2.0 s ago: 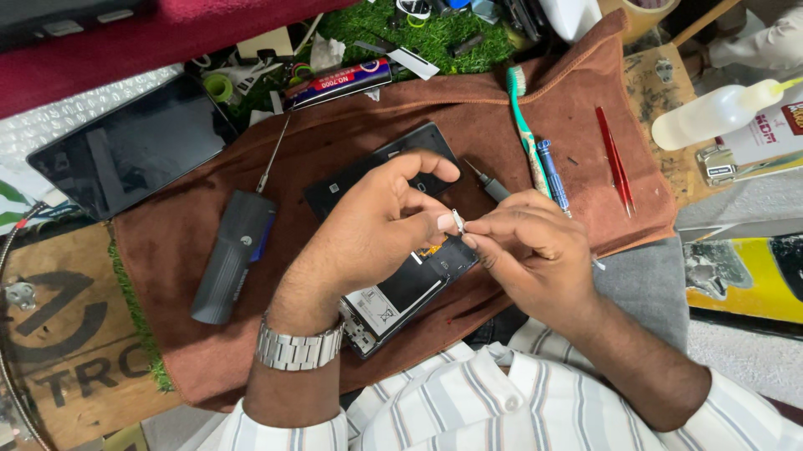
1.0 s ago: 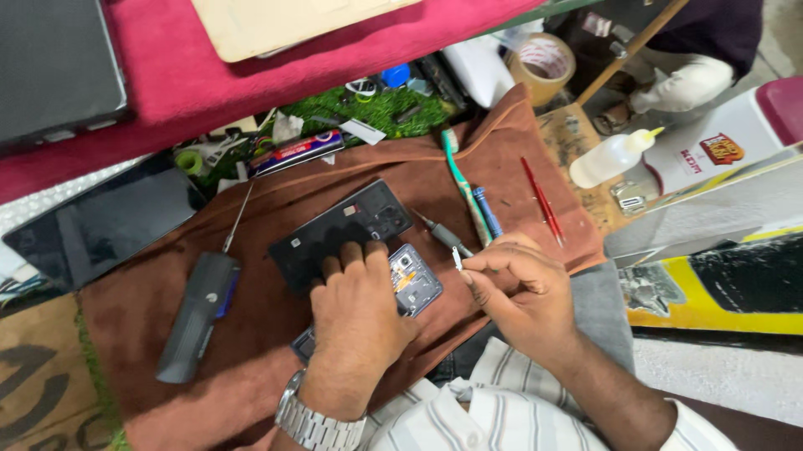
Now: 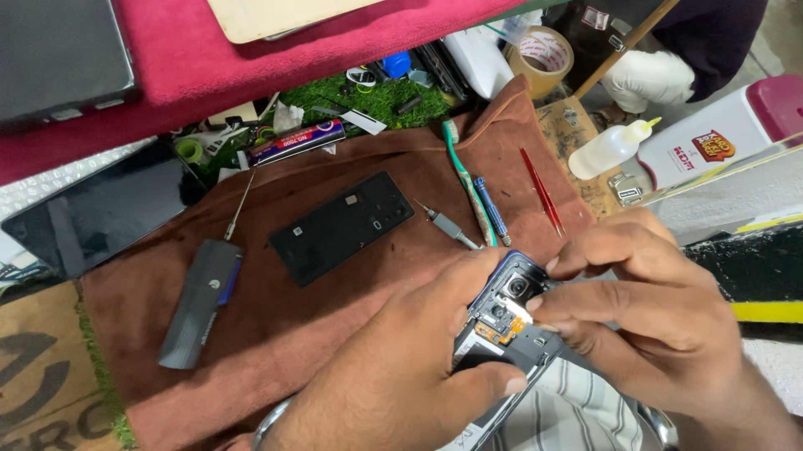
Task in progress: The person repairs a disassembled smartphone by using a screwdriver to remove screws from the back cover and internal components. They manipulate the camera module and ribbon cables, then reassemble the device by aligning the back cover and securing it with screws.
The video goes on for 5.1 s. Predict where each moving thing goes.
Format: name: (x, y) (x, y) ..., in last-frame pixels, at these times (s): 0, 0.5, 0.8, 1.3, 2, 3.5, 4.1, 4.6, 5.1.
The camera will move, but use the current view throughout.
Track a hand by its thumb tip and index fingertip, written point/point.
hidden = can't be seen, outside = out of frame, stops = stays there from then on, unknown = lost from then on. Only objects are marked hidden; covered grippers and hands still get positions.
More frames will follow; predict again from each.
opened smartphone with exposed battery: (489, 357) (492, 359) (488, 367) (483, 378) (494, 369) (494, 371) (488, 373) (486, 371) (478, 366)
small silver-white strip: (521, 312) (513, 308) (510, 308) (504, 307) hidden (513, 298) (508, 299) (504, 303) (595, 288)
left hand: (518, 388)/(522, 274) (509, 369)/(526, 309) (488, 306)/(522, 310) (489, 294)/(499, 321) (494, 286)/(499, 315) (495, 281)/(512, 305) (496, 286)/(505, 314) (485, 301)/(506, 317) (473, 291)/(517, 299)
right hand: (544, 328)/(544, 304) (535, 325)/(533, 301) (538, 327)/(533, 303) (529, 318)/(532, 295) (515, 305)/(527, 265) (518, 315)/(541, 287) (514, 305)/(535, 296) (516, 306)/(530, 301) (606, 285)/(620, 303)

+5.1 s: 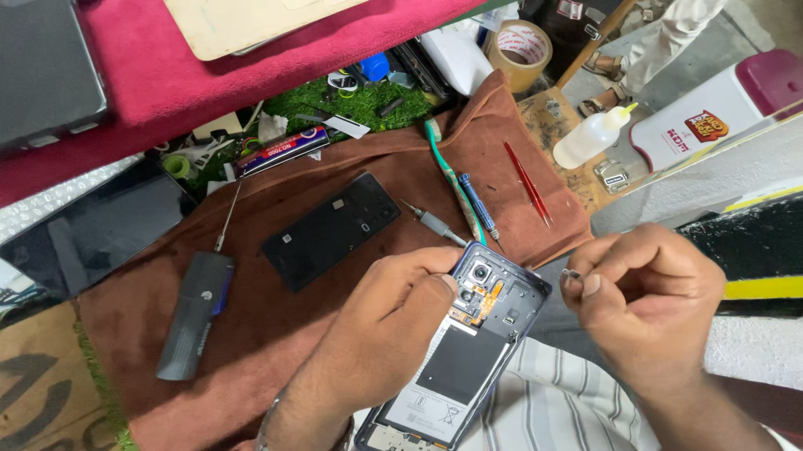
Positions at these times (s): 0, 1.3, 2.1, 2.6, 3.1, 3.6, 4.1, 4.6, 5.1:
small silver-white strip: (571, 274) (510, 284) (505, 280) (502, 278) (501, 281) hidden hidden hidden hidden
left hand: (448, 284)/(493, 290) (444, 286)/(496, 289) (466, 281)/(488, 302) (464, 272)/(484, 299) (468, 280)/(475, 305) (470, 284)/(480, 308) (461, 280)/(474, 309) (464, 272)/(488, 299) (476, 274)/(486, 300)
right hand: (581, 271)/(596, 288) (530, 297)/(541, 288) (495, 316)/(497, 295) (507, 298)/(520, 275) (495, 297)/(514, 285) (492, 306)/(514, 284) (483, 296)/(491, 256) (508, 291)/(504, 255) (499, 306)/(512, 280)

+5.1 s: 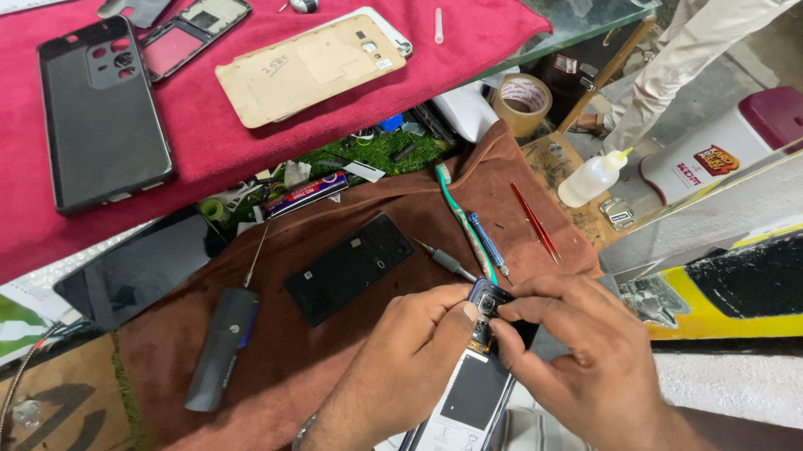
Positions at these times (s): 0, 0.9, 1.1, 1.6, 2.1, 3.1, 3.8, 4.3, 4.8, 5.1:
left hand: (473, 304)/(484, 328) (468, 305)/(494, 323) (463, 303)/(488, 293) (477, 310)/(486, 311) (484, 318)/(496, 323) (451, 320)/(482, 274) (450, 327)/(496, 325) (449, 326)/(498, 319) (451, 324)/(487, 285) (450, 322)/(490, 290)
right hand: (498, 333)/(509, 309) (493, 333)/(501, 319) (505, 322)/(518, 310) (505, 320)/(509, 308) (500, 324)/(488, 297) (503, 333)/(515, 319) (490, 342)/(500, 332) (506, 330)/(517, 324) stops

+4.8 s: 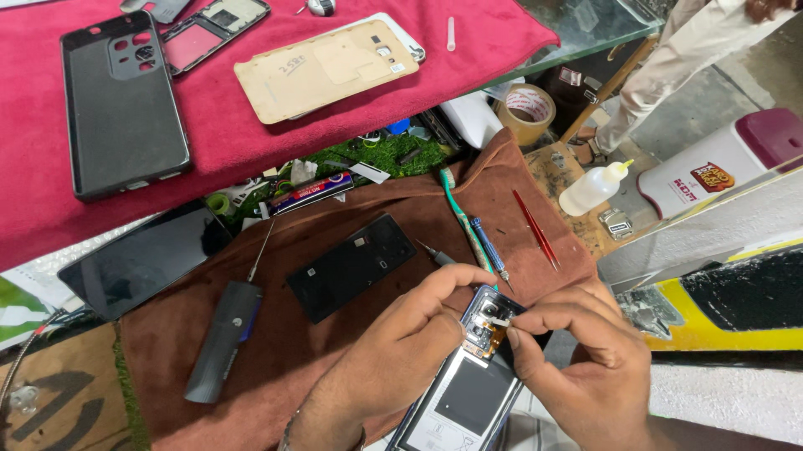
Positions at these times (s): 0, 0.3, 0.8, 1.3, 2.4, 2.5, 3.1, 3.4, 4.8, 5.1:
small silver-white strip: (499, 322) (495, 323) (499, 302) hidden (508, 324) (505, 332) (487, 328) (511, 311) (498, 328) (491, 329)
left hand: (460, 324)/(496, 287) (459, 322)/(498, 292) (469, 324)/(473, 319) (473, 332)/(482, 336) (467, 328)/(466, 320) (461, 325)/(471, 302) (466, 315)/(492, 309) (460, 322)/(478, 283) (476, 316)/(474, 324) (457, 323)/(489, 291)
right hand: (510, 334)/(522, 323) (507, 337)/(519, 326) (518, 313)/(513, 303) (525, 314)/(493, 300) (521, 329)/(528, 324) (519, 337)/(529, 335) (502, 333)/(510, 337) (523, 314)/(526, 322) (506, 341)/(514, 322) (503, 344)/(508, 326)

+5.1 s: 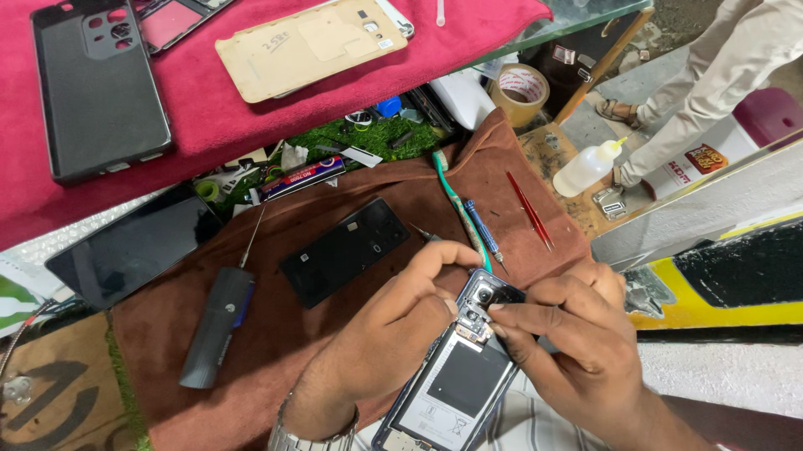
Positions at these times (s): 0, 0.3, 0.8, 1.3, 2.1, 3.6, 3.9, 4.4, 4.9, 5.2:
opened smartphone with exposed battery: (455, 371) (452, 372) (452, 374) (454, 375) (462, 377) (475, 376) (474, 374) (463, 368) (477, 356) (482, 338)
small silver-white strip: (483, 312) (479, 313) (477, 312) hidden hidden hidden hidden hidden (600, 281) (589, 288)
left hand: (448, 307)/(481, 275) (452, 307)/(490, 299) (461, 301)/(475, 302) (463, 302)/(479, 301) (475, 304)/(487, 298) (484, 305)/(492, 294) (484, 304)/(494, 294) (471, 312)/(494, 296) (479, 364)/(512, 292) (476, 367)/(526, 279)
right hand: (495, 327)/(500, 309) (492, 329)/(495, 310) (495, 328)/(497, 310) (502, 334)/(507, 316) (496, 323)/(495, 292) (501, 327)/(518, 308) (503, 320)/(517, 308) (550, 310)/(570, 315) (603, 300)/(618, 282) (576, 331)/(589, 301)

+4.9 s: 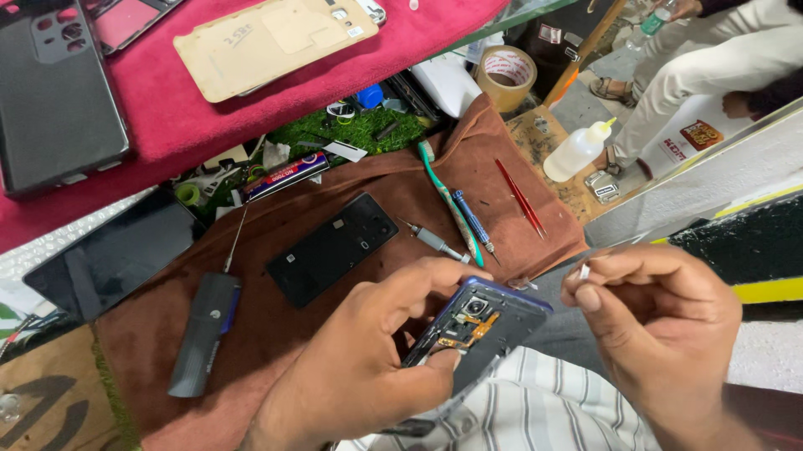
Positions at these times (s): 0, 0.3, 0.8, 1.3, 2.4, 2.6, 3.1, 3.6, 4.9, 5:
opened smartphone with exposed battery: (454, 357) (457, 339) (463, 340) (462, 356) (465, 359) (460, 362) (459, 367) (456, 363) stops
small silver-white strip: (583, 272) (573, 280) (556, 294) (539, 307) (522, 301) (498, 311) (492, 310) (501, 306) (478, 299) (477, 298)
left hand: (457, 365)/(489, 289) (453, 369)/(501, 275) (457, 368)/(511, 286) (467, 351)/(480, 247) (470, 342)/(469, 249) (481, 339)/(475, 308) (477, 308)/(468, 322) (460, 326)/(465, 306) (457, 312)/(460, 282) (455, 310)/(466, 270)
right hand: (588, 292)/(602, 273) (561, 325)/(572, 293) (536, 341)/(551, 332) (547, 330)/(562, 293) (541, 324)/(545, 301) (525, 333)/(524, 311) (510, 326)/(520, 308) (517, 307)/(527, 297) (492, 313)/(502, 303) (489, 315)/(500, 304)

